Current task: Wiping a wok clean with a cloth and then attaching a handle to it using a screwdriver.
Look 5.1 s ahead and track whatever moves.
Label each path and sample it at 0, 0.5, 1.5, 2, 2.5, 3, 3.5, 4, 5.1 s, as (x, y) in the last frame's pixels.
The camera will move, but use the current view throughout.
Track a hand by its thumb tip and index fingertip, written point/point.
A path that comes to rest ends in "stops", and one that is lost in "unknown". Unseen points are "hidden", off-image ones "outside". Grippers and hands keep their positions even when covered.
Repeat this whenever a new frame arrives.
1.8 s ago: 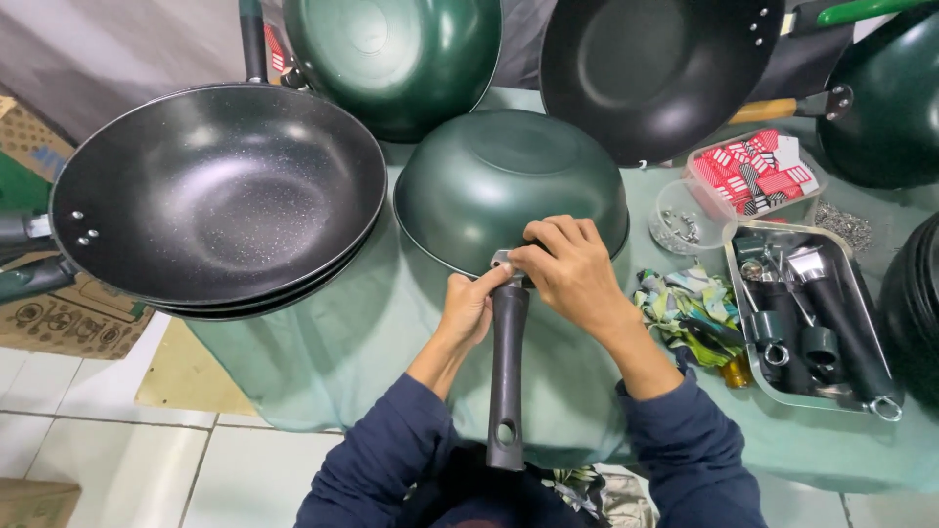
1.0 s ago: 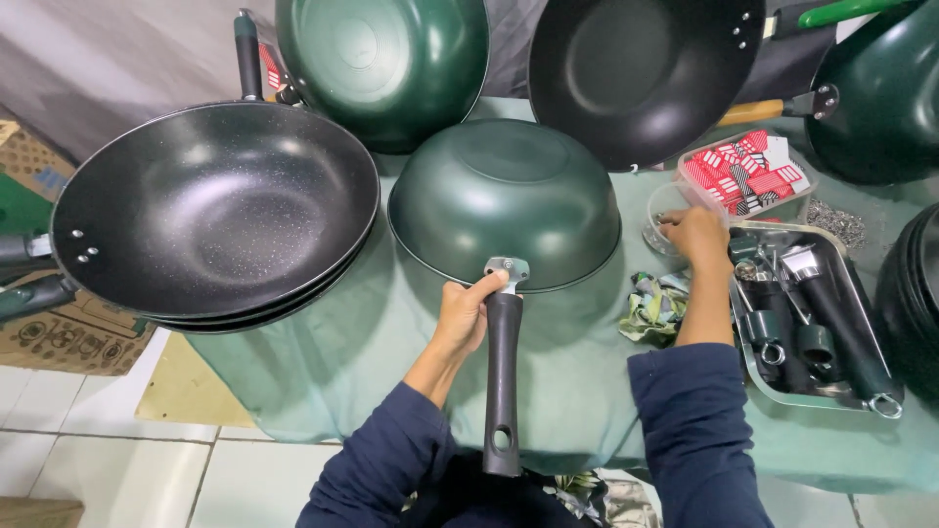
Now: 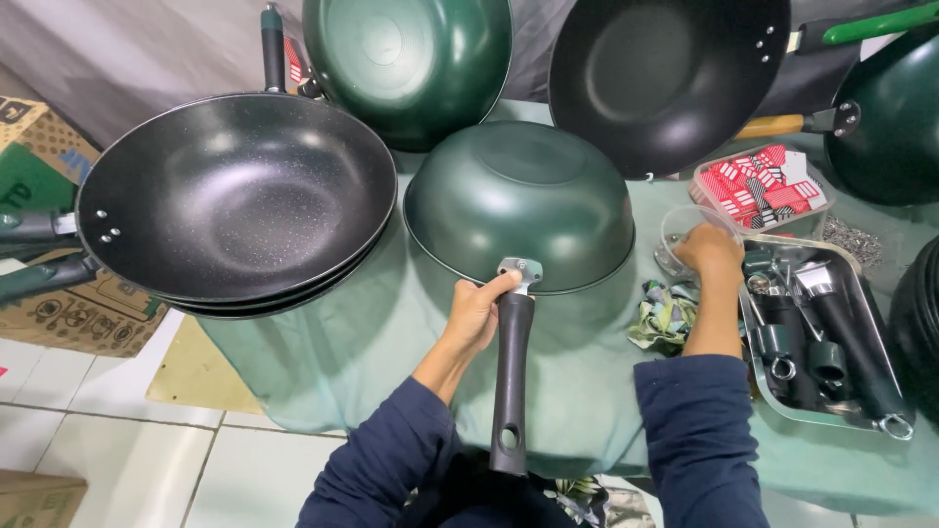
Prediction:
left hand: (522, 283)/(514, 267) (518, 279)/(525, 282) (539, 272)/(531, 272) (527, 271)/(521, 268) (532, 275)/(526, 271) (528, 277)/(520, 274) stops
right hand: (683, 250)/(687, 247) (691, 221)/(689, 208) (560, 286)/(562, 265) (563, 275)/(561, 248) (539, 289)/(533, 272) (546, 298)/(545, 304) (661, 250)/(653, 238) (680, 252)/(683, 248) (686, 250)/(703, 239)

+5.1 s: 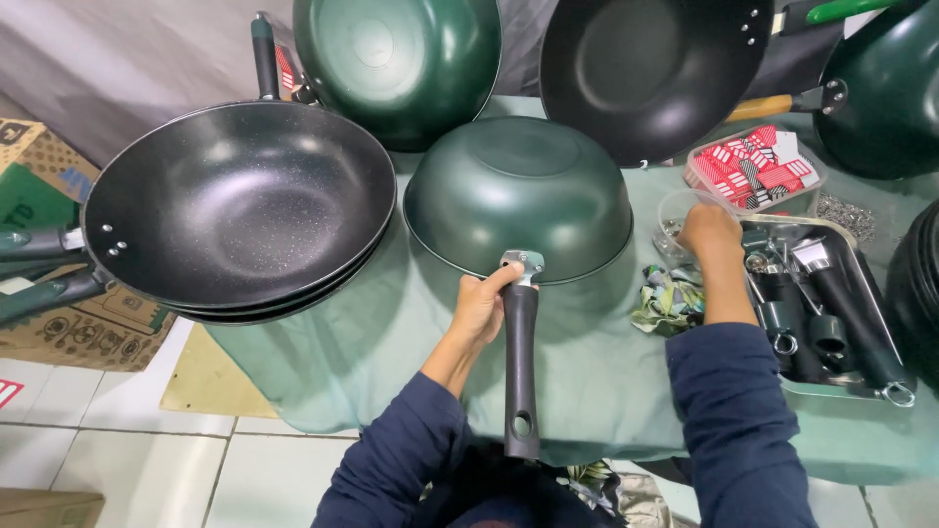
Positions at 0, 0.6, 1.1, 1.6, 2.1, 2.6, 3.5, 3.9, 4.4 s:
green wok: (518, 198) (511, 201) (508, 197) (505, 193) stops
right hand: (683, 238)/(699, 226) (686, 224)/(691, 225) (538, 267)/(536, 257) (527, 268)/(530, 262) (522, 267)/(538, 271) (526, 268)/(531, 269) (524, 263)/(521, 262) (529, 268)/(520, 267) (533, 268)/(522, 263)

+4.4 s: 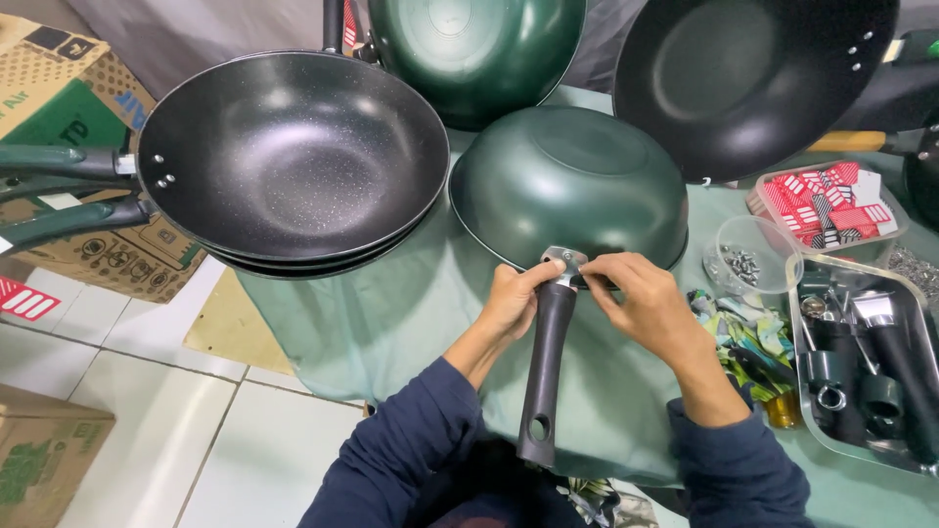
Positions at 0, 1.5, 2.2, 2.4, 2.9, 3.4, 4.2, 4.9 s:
right hand: (592, 273)/(583, 267) (577, 269)/(584, 269) (578, 264)/(576, 263) (575, 267)/(579, 265) (580, 271)/(590, 270) (624, 268)/(598, 274) (607, 265)/(584, 266) (585, 271)/(592, 266)

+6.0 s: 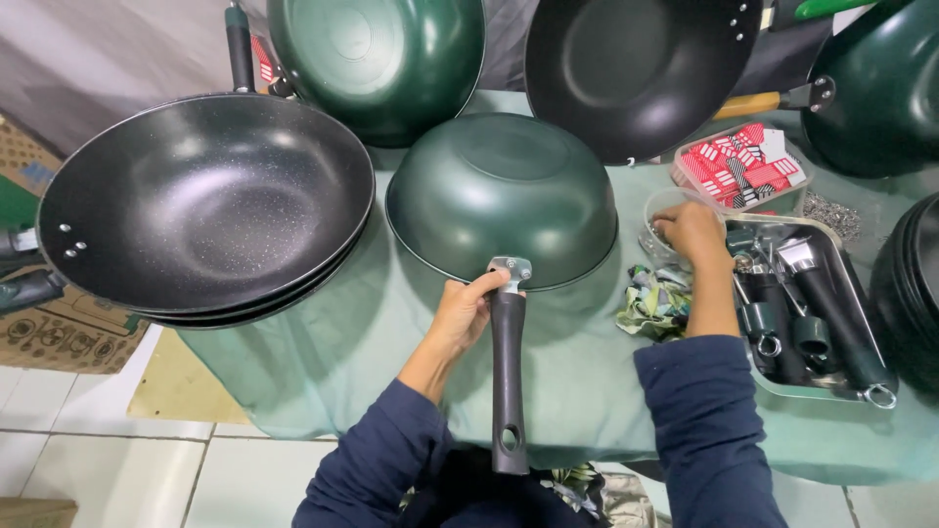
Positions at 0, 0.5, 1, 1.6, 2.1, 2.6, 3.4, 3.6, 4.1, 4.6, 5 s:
left hand: (509, 280)/(501, 264) (490, 267)/(487, 276) (485, 270)/(484, 262) (478, 272)/(479, 260) (486, 272)/(488, 267) (490, 272)/(491, 266) (491, 277)/(492, 270) (489, 278)/(491, 274) (485, 278)/(485, 279) (485, 276)/(483, 268) (490, 273)/(488, 261)
right hand: (660, 226)/(655, 221) (669, 233)/(671, 229) (618, 243)/(612, 232) (495, 343)/(488, 330) (494, 325)/(489, 316) (554, 369)/(548, 363) (565, 338)/(558, 337) (568, 329)/(561, 329) (525, 284)/(519, 289) (586, 319)/(570, 317) (672, 231)/(668, 226)

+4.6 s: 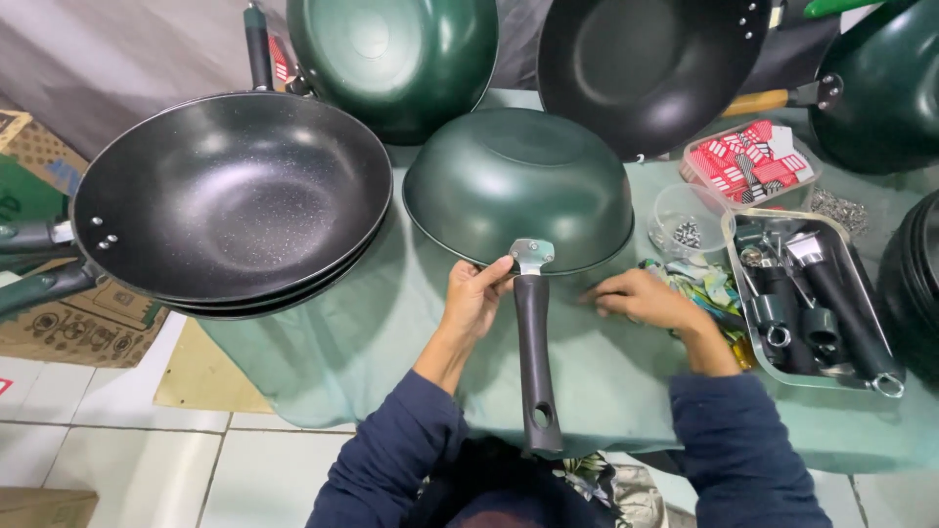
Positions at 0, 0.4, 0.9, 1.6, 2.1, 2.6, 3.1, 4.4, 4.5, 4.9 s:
right hand: (604, 305)/(588, 303) (685, 221)/(681, 217) (664, 220)/(663, 215) (524, 250)/(515, 242) (501, 255)/(502, 254) (510, 253)/(506, 255) (509, 253)/(505, 253) (505, 252)/(509, 249) (503, 253)/(513, 245) (542, 238)/(526, 254)

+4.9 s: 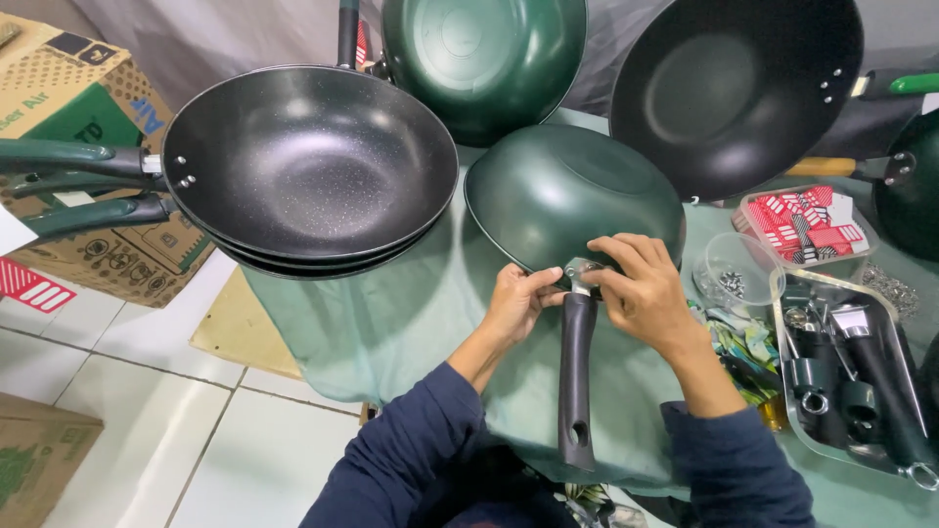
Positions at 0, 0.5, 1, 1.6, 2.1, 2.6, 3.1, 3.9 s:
green wok: (574, 204) (575, 203) (574, 205) (571, 212) (576, 224) (601, 248) (618, 244) (637, 224)
black and green wok handle: (577, 368) (577, 368) (573, 368) (568, 371) (571, 373) (589, 416) (559, 368) (406, 125)
left hand: (557, 274)/(556, 263) (558, 274)/(557, 262) (556, 273)/(556, 260) (551, 277)/(550, 266) (553, 286)/(551, 279) (528, 332)/(483, 259) (479, 261)/(499, 213) (510, 286)/(514, 225)
right hand: (604, 263)/(584, 276) (614, 262)/(577, 265) (608, 266)/(575, 271) (642, 287)/(607, 275) (659, 293)/(650, 251) (702, 313)/(663, 259) (742, 266)/(740, 223) (711, 287)/(740, 267)

